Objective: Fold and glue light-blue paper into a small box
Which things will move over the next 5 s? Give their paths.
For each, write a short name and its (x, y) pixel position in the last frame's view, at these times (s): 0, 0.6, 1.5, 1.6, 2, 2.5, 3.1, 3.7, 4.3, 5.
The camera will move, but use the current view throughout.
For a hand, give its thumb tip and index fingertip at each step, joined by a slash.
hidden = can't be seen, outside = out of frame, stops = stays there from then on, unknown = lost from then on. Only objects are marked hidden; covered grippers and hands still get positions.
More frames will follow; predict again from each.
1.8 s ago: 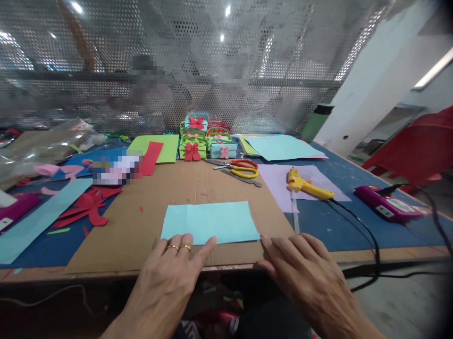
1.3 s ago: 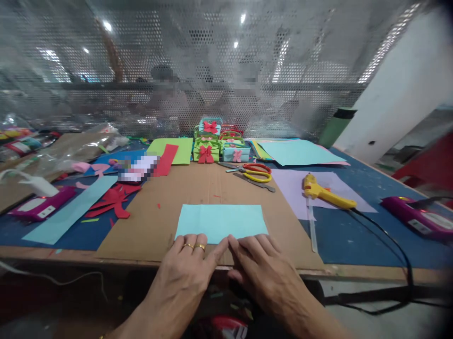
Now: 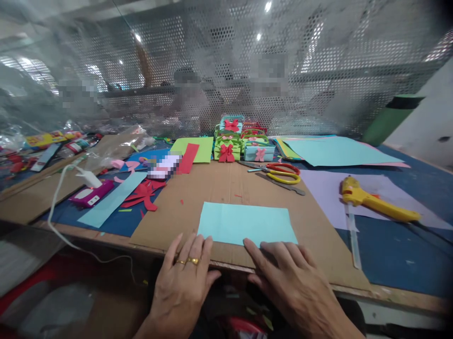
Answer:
left hand: (214, 260)/(209, 238) (210, 230)/(206, 233) (208, 240)/(196, 235) (202, 239)/(190, 235) (193, 226)/(189, 229) (220, 234)/(217, 234) (220, 237)/(216, 237) (223, 236)/(228, 242) (242, 255)/(248, 256) (233, 253)/(247, 252)
right hand: (254, 271)/(248, 242) (254, 273)/(247, 243) (257, 272)/(248, 243) (258, 269)/(248, 242) (256, 271)/(247, 242) (241, 277)/(236, 246) (242, 269)/(241, 253) (258, 268)/(255, 260) (266, 272)/(258, 254) (311, 272)/(300, 262)

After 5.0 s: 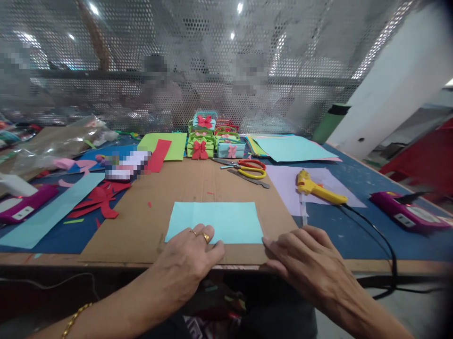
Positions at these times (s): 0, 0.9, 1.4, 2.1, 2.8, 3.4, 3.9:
left hand: (205, 250)/(218, 247) (202, 253)/(226, 243) (205, 253)/(234, 240) (207, 253)/(233, 240) (204, 250)/(233, 240) (180, 255)/(209, 240) (201, 269)/(212, 244)
right hand: (271, 256)/(263, 248) (264, 254)/(271, 261) (250, 243)/(274, 255) (275, 244)/(287, 258) (263, 236)/(280, 251) (256, 250)/(251, 257) (254, 248)/(249, 257)

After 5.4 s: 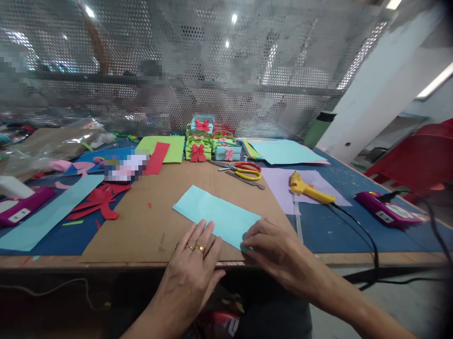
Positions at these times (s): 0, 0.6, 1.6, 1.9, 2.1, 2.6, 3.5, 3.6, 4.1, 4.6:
left hand: (219, 261)/(223, 239) (215, 261)/(223, 239) (221, 261)/(229, 239) (219, 263)/(230, 238) (219, 263)/(231, 239) (224, 263)/(233, 239) (230, 265)/(234, 240) (233, 265)/(233, 240) (245, 264)/(238, 231) (248, 262)/(238, 233)
right hand: (250, 248)/(244, 255) (250, 258)/(243, 261) (239, 227)/(241, 231) (237, 226)/(242, 230) (238, 226)/(242, 230) (240, 223)/(242, 229) (240, 225)/(243, 229) (240, 224)/(243, 227) (239, 224)/(242, 227) (248, 252)/(246, 235)

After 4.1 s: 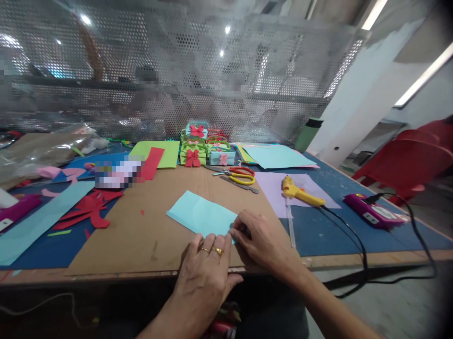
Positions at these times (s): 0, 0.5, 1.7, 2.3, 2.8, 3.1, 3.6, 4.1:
left hand: (239, 270)/(232, 236) (242, 267)/(231, 237) (239, 261)/(230, 236) (235, 262)/(230, 237) (237, 268)/(237, 247) (234, 267)/(237, 246) (232, 269)/(231, 246) (229, 270)/(231, 247)
right hand: (233, 229)/(236, 232) (242, 257)/(239, 240) (240, 270)/(246, 237) (231, 275)/(236, 252) (239, 272)/(238, 247) (239, 270)/(237, 245) stops

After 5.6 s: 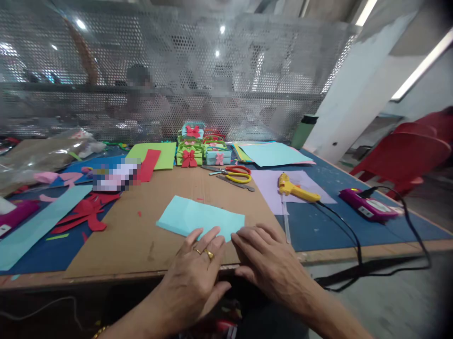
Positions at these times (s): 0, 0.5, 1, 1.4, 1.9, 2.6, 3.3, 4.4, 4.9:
left hand: (230, 277)/(231, 245) (230, 272)/(230, 243) (229, 274)/(229, 243) (229, 274)/(229, 243) (230, 274)/(229, 243) (218, 264)/(218, 248) (207, 245)/(187, 257) (194, 251)/(190, 262) (200, 250)/(192, 262)
right hand: (231, 273)/(229, 242) (232, 234)/(240, 239) (241, 225)/(248, 233) (233, 231)/(244, 236) (243, 228)/(248, 232) (234, 244)/(232, 251) (228, 257)/(227, 261) stops

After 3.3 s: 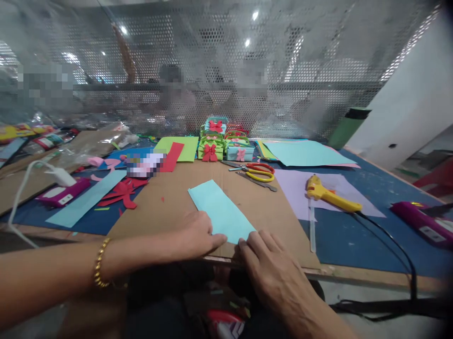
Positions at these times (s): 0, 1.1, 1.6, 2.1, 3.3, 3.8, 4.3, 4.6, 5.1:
left hand: (222, 238)/(202, 245) (209, 241)/(205, 251) (215, 242)/(206, 251) (210, 243)/(208, 249) (215, 253)/(219, 238) (212, 256)/(217, 241) (208, 257)/(216, 239) (224, 269)/(228, 241) (223, 261)/(228, 240)
right hand: (242, 254)/(241, 258) (242, 257)/(241, 254) (242, 256)/(242, 258) (243, 256)/(239, 250) (244, 258)/(238, 247) (241, 256)/(238, 247) (241, 253)/(238, 246) (243, 255)/(238, 247) (230, 258)/(230, 236)

